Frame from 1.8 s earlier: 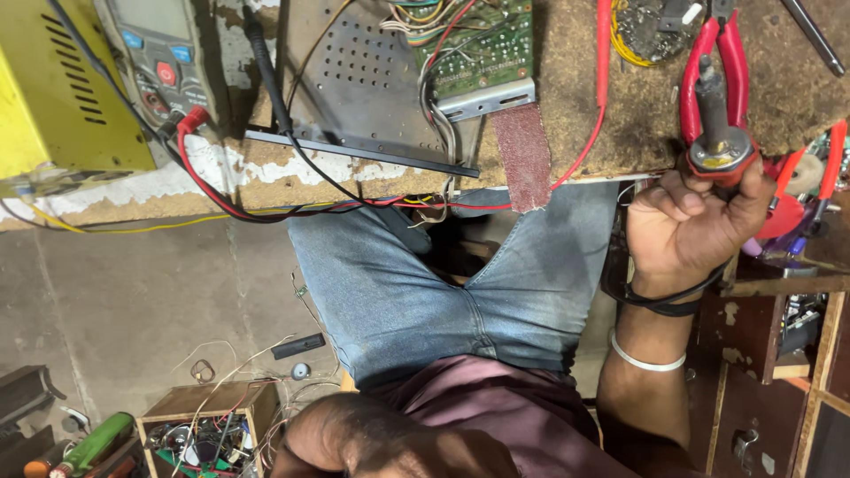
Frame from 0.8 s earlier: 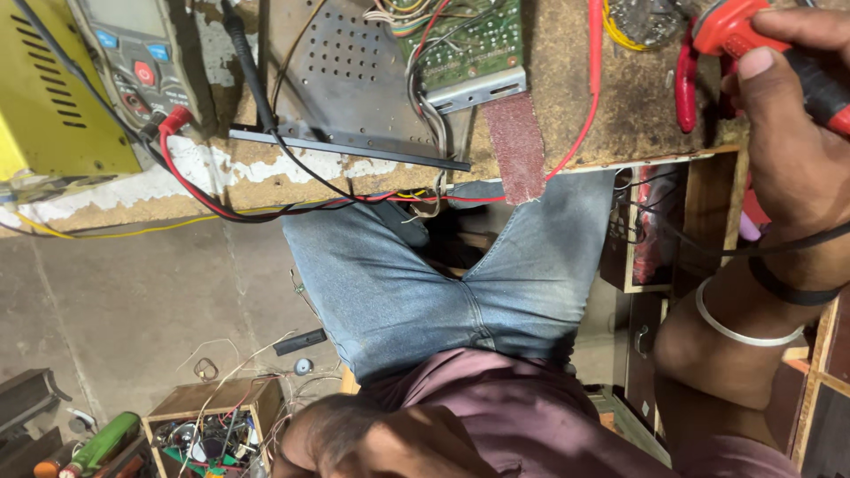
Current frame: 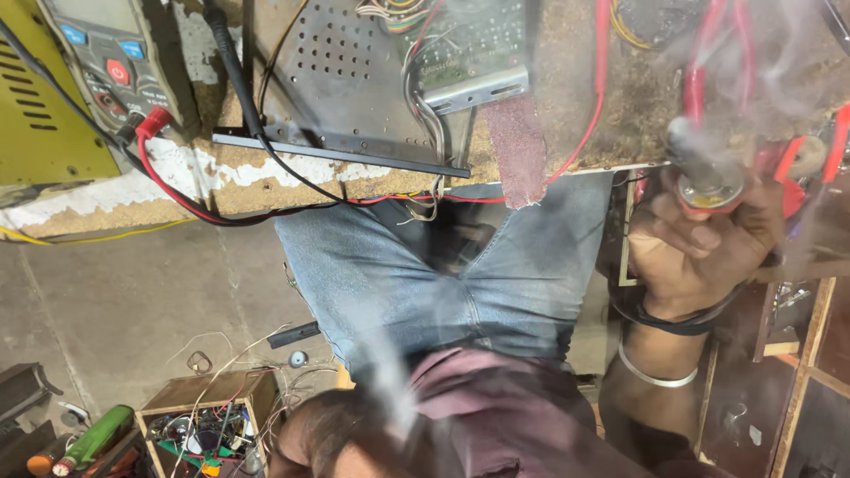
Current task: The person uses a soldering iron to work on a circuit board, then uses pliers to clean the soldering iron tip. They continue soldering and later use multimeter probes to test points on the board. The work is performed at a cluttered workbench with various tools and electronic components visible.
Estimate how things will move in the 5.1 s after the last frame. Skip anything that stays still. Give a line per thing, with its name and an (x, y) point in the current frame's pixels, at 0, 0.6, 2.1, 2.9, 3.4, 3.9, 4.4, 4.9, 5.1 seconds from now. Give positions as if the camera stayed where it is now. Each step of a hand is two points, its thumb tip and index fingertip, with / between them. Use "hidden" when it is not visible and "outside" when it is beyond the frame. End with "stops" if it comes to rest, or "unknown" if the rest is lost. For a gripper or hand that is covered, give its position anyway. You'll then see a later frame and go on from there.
red and black soldering iron: (709, 189) (694, 174) (642, 169) (640, 163) (640, 158) (629, 165) stops
green circuit board with wires: (473, 50) (473, 50) (506, 53) (502, 62) stops
left hand: outside outside (480, 44)/(453, 33) (470, 50)/(442, 47) (467, 56)/(440, 53) (469, 60)/(443, 51) stops
right hand: (756, 178)/(722, 175) (753, 174)/(710, 180) (631, 221)/(672, 186) (637, 215)/(673, 192) (633, 207)/(671, 183) (625, 216)/(660, 194) (619, 227)/(657, 189) stops

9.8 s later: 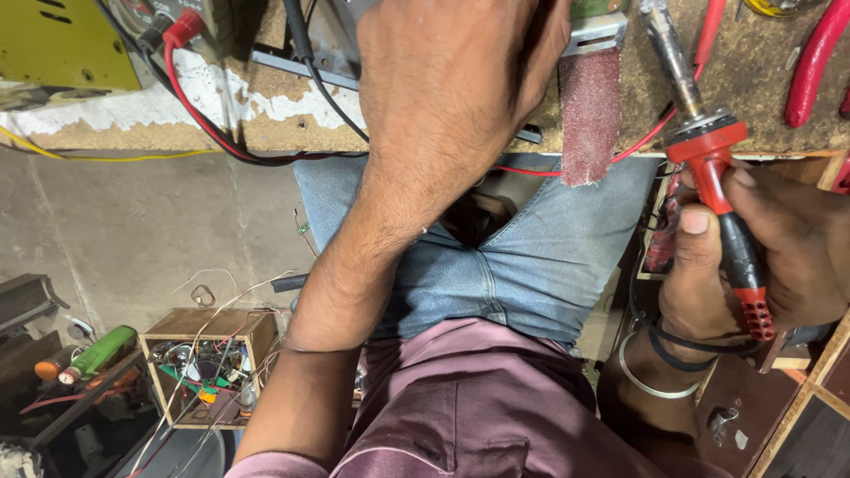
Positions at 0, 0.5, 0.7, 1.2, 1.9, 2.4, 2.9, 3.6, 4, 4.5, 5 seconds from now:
red and black soldering iron: (708, 153) (713, 152) (717, 155) (708, 162) (712, 148) (710, 152) (709, 137) (705, 141) (750, 145) (706, 128) (719, 117)
green circuit board with wires: (595, 13) (598, 15) (599, 15) (599, 11) (596, 11) (600, 9) (598, 3) outside outside outside outside
left hand: (572, 1)/(533, 2) (578, 5)/(538, 3) outside/(534, 1) outside/(525, 9) (571, 3)/(526, 3) outside outside outside outside outside outside
right hand: (680, 213)/(734, 171) (690, 217)/(742, 180) (700, 222)/(749, 183) (683, 219)/(731, 196) (697, 205)/(739, 175) (689, 202)/(739, 177) (691, 191)/(735, 170) (678, 200)/(729, 176) (719, 221)/(767, 186) (683, 186)/(734, 161) (687, 183)/(749, 152)

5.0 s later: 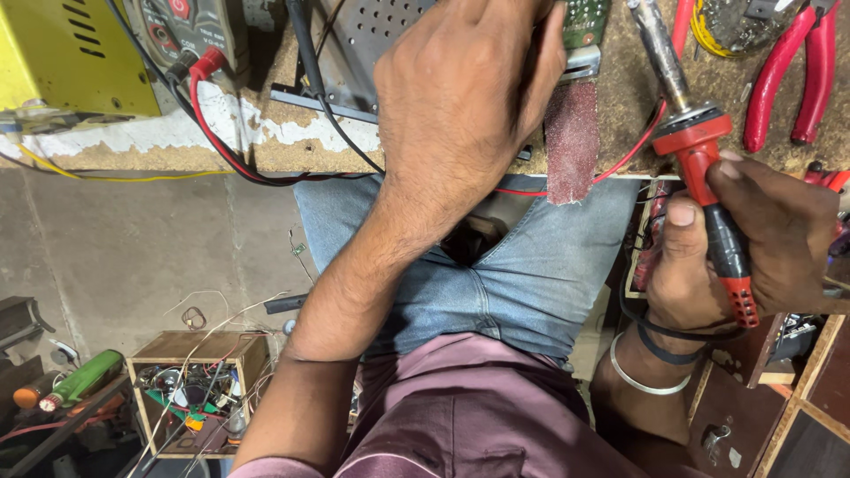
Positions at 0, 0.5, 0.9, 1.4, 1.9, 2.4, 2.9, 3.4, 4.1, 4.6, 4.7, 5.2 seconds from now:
red and black soldering iron: (693, 143) (692, 138) (696, 124) (679, 124) (684, 122) (684, 125) (685, 123) (687, 122) (826, 76) (797, 107) (738, 110) (705, 113)
green circuit board with wires: (582, 27) (583, 25) (581, 25) (583, 21) (582, 24) (582, 19) (587, 18) (584, 22) outside (581, 5) stops
left hand: (568, 16)/(529, 5) (568, 21)/outside (569, 22)/outside (573, 25)/(543, 1) (571, 28)/(538, 8) (570, 29)/outside (572, 28)/outside (569, 32)/(538, 2) (569, 25)/(527, 13) (568, 28)/(526, 10) (568, 29)/(525, 17) (570, 37)/(534, 5)
right hand: (666, 202)/(720, 174) (669, 197)/(718, 168) (673, 193)/(722, 158) (657, 191)/(703, 158) (659, 191)/(704, 158) (655, 191)/(703, 159) (656, 183)/(707, 155) (664, 183)/(712, 160) (824, 124)/outside (789, 163)/(837, 137) (737, 174)/(789, 150) (700, 178)/(757, 148)

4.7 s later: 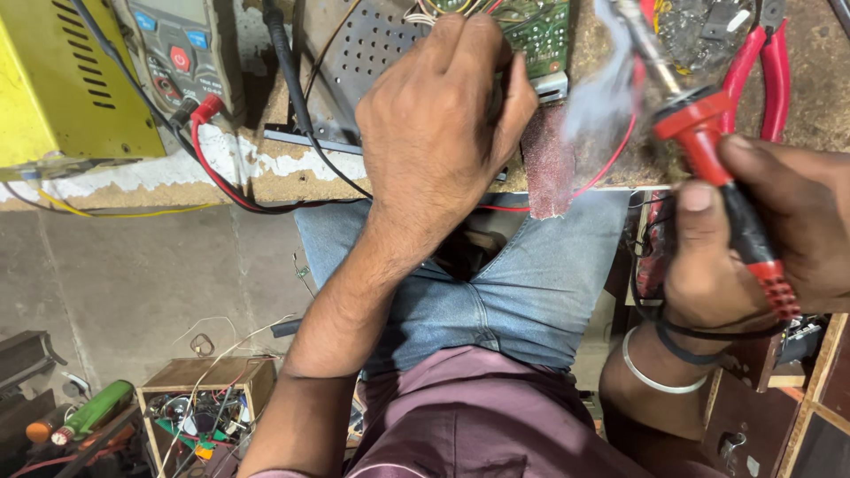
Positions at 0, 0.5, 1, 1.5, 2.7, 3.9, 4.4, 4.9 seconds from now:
red and black soldering iron: (695, 125) (666, 128) (666, 117) (672, 115) (656, 136) (686, 103) (682, 108) (675, 112)
green circuit board with wires: (537, 42) (540, 45) (538, 46) (541, 48) (539, 48) (529, 64) stops
left hand: (530, 61)/(490, 53) (531, 68)/(496, 43) (532, 63)/(497, 43) (534, 67)/(499, 42) (533, 68)/(500, 42) (521, 75)/(495, 54) (501, 52)/(478, 49) (507, 46)/(473, 43)
right hand: (699, 183)/(744, 160) (666, 188)/(715, 159) (665, 182)/(705, 156) (676, 186)/(712, 157) (644, 198)/(688, 169) (698, 188)/(726, 152) (689, 187)/(717, 154) (688, 189)/(715, 155)

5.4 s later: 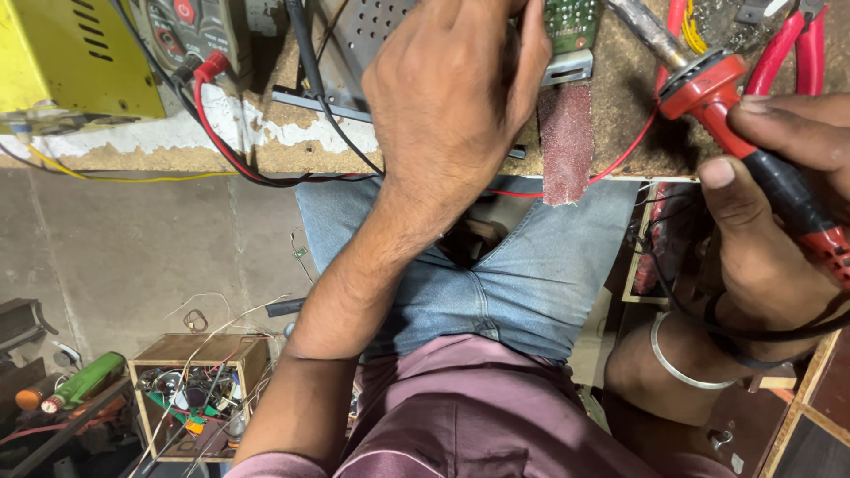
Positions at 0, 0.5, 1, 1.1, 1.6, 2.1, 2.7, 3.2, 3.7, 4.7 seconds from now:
red and black soldering iron: (707, 94) (695, 95) (795, 102) (794, 112) (811, 144) outside (808, 72) (801, 128) (710, 129) (727, 120)
green circuit board with wires: (564, 29) (571, 11) outside outside outside (559, 17) (549, 31) (546, 45) (548, 56) (541, 62)
perforated metal chassis: (360, 37) (360, 37) (360, 37) (360, 37) (360, 37) outside (352, 4) (329, 47) stops
left hand: (542, 10)/(508, 5) outside outside outside/(504, 3) (553, 28)/(512, 24) (531, 11)/(498, 9) (516, 5)/(484, 12) (523, 27)/(483, 28) (527, 29)/(490, 32) (539, 34)/(520, 7)
right hand: (708, 172)/(745, 146) (688, 170)/(731, 138) (775, 172)/(823, 145) (776, 181)/(824, 151) (806, 206)/(841, 177) outside (790, 143)/(836, 104) (783, 190)/(841, 160) (703, 193)/(744, 168) (719, 203)/(761, 173)

